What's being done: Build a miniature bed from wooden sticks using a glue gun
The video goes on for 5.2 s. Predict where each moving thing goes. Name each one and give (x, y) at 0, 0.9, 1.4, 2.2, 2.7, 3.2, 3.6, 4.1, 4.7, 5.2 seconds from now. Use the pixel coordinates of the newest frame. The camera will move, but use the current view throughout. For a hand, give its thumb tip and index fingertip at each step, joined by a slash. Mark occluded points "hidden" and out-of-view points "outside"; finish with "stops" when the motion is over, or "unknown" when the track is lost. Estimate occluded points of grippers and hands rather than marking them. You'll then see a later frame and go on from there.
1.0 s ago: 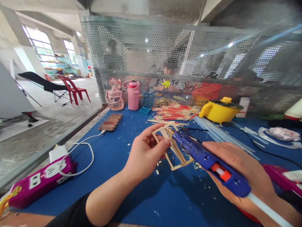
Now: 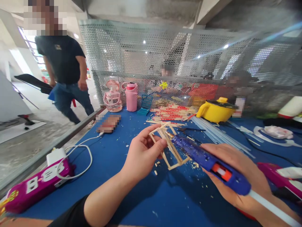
wooden stick bed frame: (170, 148) (168, 146) (171, 148) (172, 151) (173, 152) (172, 153) (166, 146) (151, 128) (158, 134) (169, 147)
blue glue gun: (201, 146) (194, 132) hidden hidden hidden hidden (202, 137) stops
short wooden stick piece: hidden hidden hidden hidden hidden hidden hidden hidden (169, 156) (180, 128)
left hand: (168, 138)/(162, 126) (168, 137)/(160, 126) (169, 141)/(163, 128) (170, 143)/(165, 129) (166, 138)/(166, 131) (167, 138)/(167, 132) (159, 131)/(159, 126) (142, 120)/(141, 116) (149, 125)/(147, 119) (162, 136)/(161, 128)

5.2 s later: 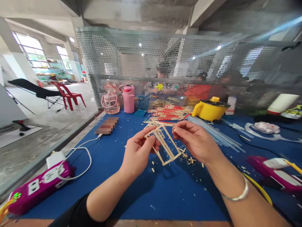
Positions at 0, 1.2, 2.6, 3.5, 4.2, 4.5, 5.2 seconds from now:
wooden stick bed frame: (164, 144) (161, 143) (167, 146) (174, 149) (159, 148) stops
left hand: (157, 134)/(156, 127) (155, 122)/(163, 114) (146, 125)/(142, 123) (170, 142)/(164, 132) (154, 125)/(153, 125) (154, 127)/(155, 126) (163, 137)/(159, 119)
right hand: (176, 128)/(175, 129) (173, 132)/(174, 131) (178, 122)/(178, 125) (184, 122)/(183, 123) (177, 124)/(176, 129) (169, 131)/(166, 132) (169, 134)/(166, 132)

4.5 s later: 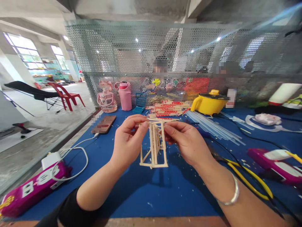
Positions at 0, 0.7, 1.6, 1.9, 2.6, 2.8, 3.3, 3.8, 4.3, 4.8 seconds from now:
wooden stick bed frame: (155, 144) (154, 145) (157, 150) (157, 149) (157, 148) (156, 142) (162, 143) (164, 138) stops
left hand: (147, 122)/(149, 122) (157, 132)/(153, 114) (158, 137)/(159, 121) (159, 135)/(163, 118) (161, 138)/(160, 115) (161, 139)/(158, 108) (163, 141)/(160, 122) (163, 128)/(165, 119) (164, 128)/(167, 119) (166, 130)/(167, 119)
right hand: (164, 126)/(162, 128) (163, 129)/(161, 128) (165, 131)/(169, 128) (166, 130)/(174, 129) (165, 132)/(175, 126) (162, 136)/(165, 124) (164, 132)/(166, 126) (168, 127)/(171, 116) (173, 124)/(177, 115) (173, 124)/(176, 113)

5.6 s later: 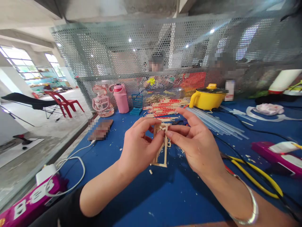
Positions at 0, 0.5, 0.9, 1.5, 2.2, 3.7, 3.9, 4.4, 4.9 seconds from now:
wooden stick bed frame: (161, 145) (162, 145) (163, 143) (161, 141) (141, 131) (140, 128) stops
red and yellow scissors: (237, 166) (237, 166) (237, 166) (237, 166) (237, 166) (237, 166) (227, 170) (232, 183) hidden
short wooden stick piece: hidden hidden hidden hidden hidden (158, 145) (159, 150) (162, 152) (161, 149)
left hand: (160, 132)/(162, 123) (161, 133)/(164, 124) (154, 128)/(164, 122) (152, 126)/(157, 115) (135, 137)/(139, 131) (160, 145)/(159, 150) (161, 149)/(163, 155) stops
right hand: (166, 131)/(175, 108) (167, 129)/(175, 111) (174, 123)/(175, 116) (175, 135)/(174, 120) (159, 139)/(162, 134) (203, 150)/(207, 151) (232, 173)/(232, 165) (254, 192)/(222, 167) unknown

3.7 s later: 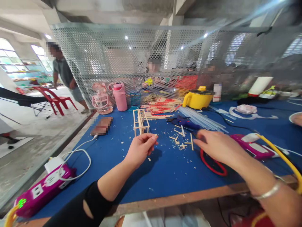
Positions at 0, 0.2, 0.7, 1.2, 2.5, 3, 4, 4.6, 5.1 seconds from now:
red and yellow scissors: (210, 156) (210, 156) (213, 165) hidden (164, 149) (168, 151) (174, 146) (180, 141) (182, 144)
left hand: (159, 135)/(158, 140) (160, 137)/(161, 143) (161, 138)/(160, 144) (161, 138)/(160, 143) (152, 138)/(155, 143) (154, 142)/(158, 145) (150, 135)/(154, 140) (154, 135)/(156, 134) (159, 138)/(156, 139)
right hand: (192, 140)/(196, 141) (213, 157)/(214, 151) (227, 169)/(206, 153) unknown

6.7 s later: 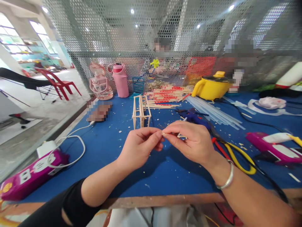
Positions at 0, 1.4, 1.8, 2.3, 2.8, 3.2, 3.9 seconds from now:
wooden stick bed frame: (141, 112) (141, 112) (141, 112) (142, 114) (143, 116) (142, 117) (145, 119)
short wooden stick piece: (163, 133) (159, 125) (150, 116) (149, 121) (148, 121) hidden hidden
left hand: (162, 132)/(165, 137) (148, 127)/(150, 116) (144, 123)/(152, 98) (142, 125)/(138, 106) (142, 126)/(144, 105) (140, 126)/(147, 103) (141, 124)/(152, 108)
right hand: (166, 134)/(162, 135) (160, 125)/(159, 126) (150, 118)/(149, 122) (148, 122)/(145, 124) (146, 122)/(147, 123) (146, 123)/(144, 124) (146, 125)/(146, 126)

